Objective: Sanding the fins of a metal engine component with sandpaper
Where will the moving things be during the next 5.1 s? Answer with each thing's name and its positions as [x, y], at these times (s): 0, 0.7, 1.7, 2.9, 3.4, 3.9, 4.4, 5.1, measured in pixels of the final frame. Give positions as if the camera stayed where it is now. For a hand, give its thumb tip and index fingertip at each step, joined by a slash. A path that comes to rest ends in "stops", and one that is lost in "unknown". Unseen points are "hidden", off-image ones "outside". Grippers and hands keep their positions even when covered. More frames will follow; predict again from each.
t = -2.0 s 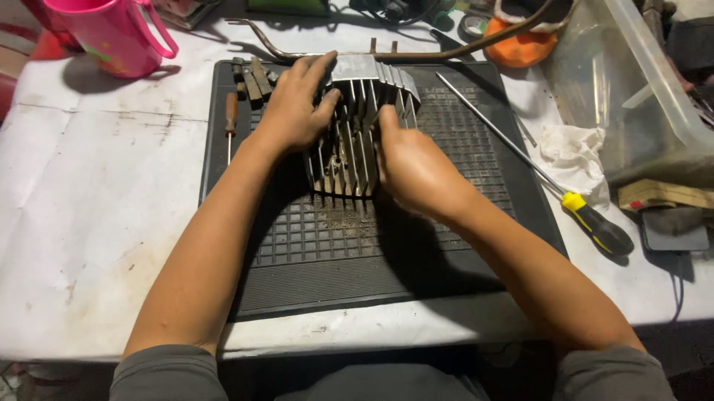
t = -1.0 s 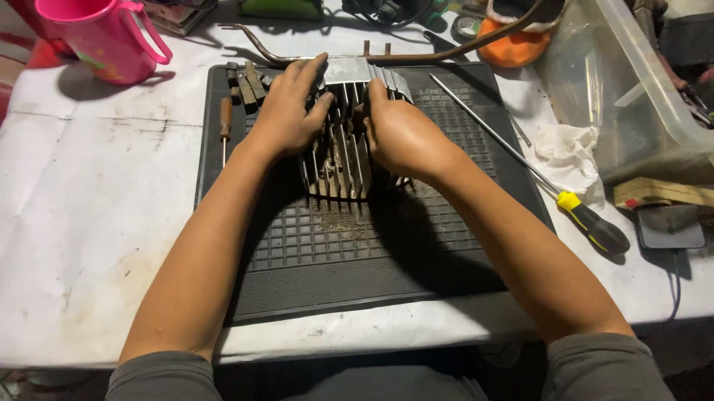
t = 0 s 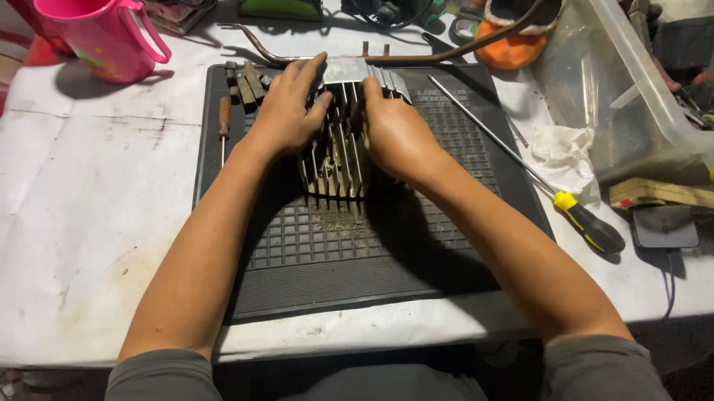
reddish-brown folded sandpaper: [359, 114] [360, 118] [431, 128] [393, 152] [299, 83] [280, 66] stops
thin translucent scraper sheet: hidden hidden [460, 97] [444, 117] [395, 126] hidden hidden [393, 85]
left hand: [329, 96]/[324, 54] [329, 97]/[321, 53] [330, 97]/[322, 56] [391, 144]/[402, 107] [282, 39]/[288, 42] [251, 24]/[265, 25] [253, 22]/[270, 25] [259, 25]/[272, 25]
right hand: [369, 122]/[368, 99] [362, 118]/[371, 110] [438, 100]/[440, 72] [458, 110]/[456, 94] [392, 122]/[395, 111] [389, 132]/[378, 121] [375, 102]/[383, 104] [375, 110]/[376, 97]

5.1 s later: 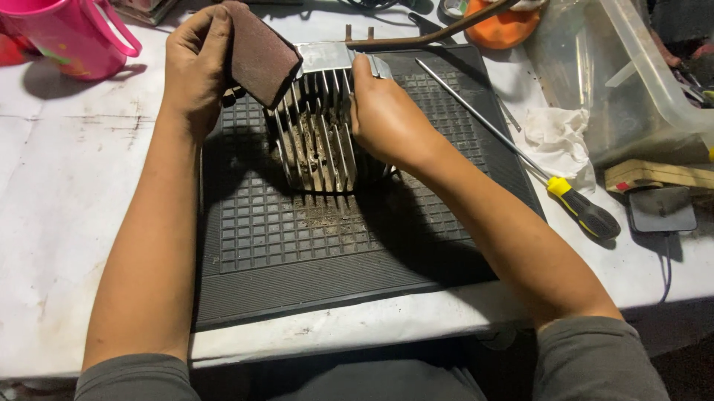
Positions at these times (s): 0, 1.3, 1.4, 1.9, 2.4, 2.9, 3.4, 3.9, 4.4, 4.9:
reddish-brown folded sandpaper: [260, 56] [308, 95] [310, 94] [307, 94] [307, 94] [305, 94] [305, 94] [291, 94] [272, 82] [286, 80]
thin translucent scraper sheet: [376, 71] [375, 71] hidden hidden hidden hidden hidden hidden [356, 98] [445, 101]
left hand: [227, 11]/[244, 11] [274, 46]/[287, 79] [275, 46]/[285, 83] [273, 46]/[288, 77] [272, 45]/[288, 75] [270, 46]/[292, 70] [269, 46]/[289, 74] [260, 43]/[288, 63] [235, 37]/[256, 53] [242, 30]/[262, 42]
right hand: [357, 99]/[358, 86] [359, 104]/[361, 100] [359, 92]/[361, 91] [362, 105]/[362, 92] [365, 103]/[357, 96] [355, 105]/[361, 109] [352, 99]/[359, 105] [350, 108]/[346, 107] [354, 102]/[358, 105] [458, 71]/[455, 72]

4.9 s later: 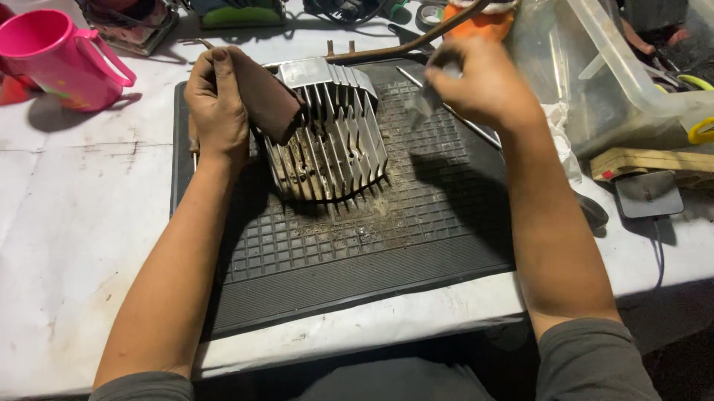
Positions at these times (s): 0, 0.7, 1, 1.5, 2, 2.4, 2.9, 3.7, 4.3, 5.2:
reddish-brown folded sandpaper: [266, 96] [332, 125] [354, 130] [328, 125] [323, 120] [331, 125] [325, 108] [322, 107] [327, 113] [327, 110]
thin translucent scraper sheet: [424, 102] [431, 122] stops
left hand: [220, 53]/[240, 62] [312, 77]/[319, 81] [305, 90]/[292, 67] [298, 89]/[289, 67] [291, 86]/[287, 67] [315, 110]/[308, 83] [311, 94]/[315, 60] [290, 76]/[281, 50] [291, 76]/[280, 51] [295, 81]/[280, 54]
right hand: [429, 74]/[427, 74] [332, 117]/[339, 123] [354, 127]/[355, 99] [337, 141]/[329, 113] [331, 125]/[323, 111] [333, 129]/[334, 117] [327, 112]/[324, 87] [323, 111]/[316, 90] [327, 112]/[323, 110] [327, 113]/[323, 107]

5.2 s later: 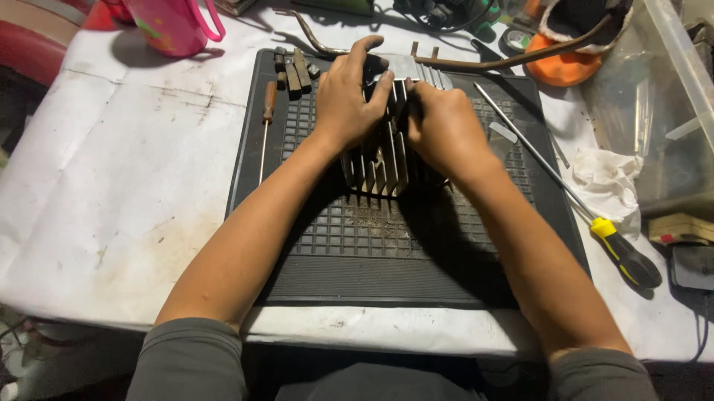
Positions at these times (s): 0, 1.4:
reddish-brown folded sandpaper: [412, 109] [413, 135]
right hand: [412, 112]/[408, 105] [419, 142]/[421, 149]

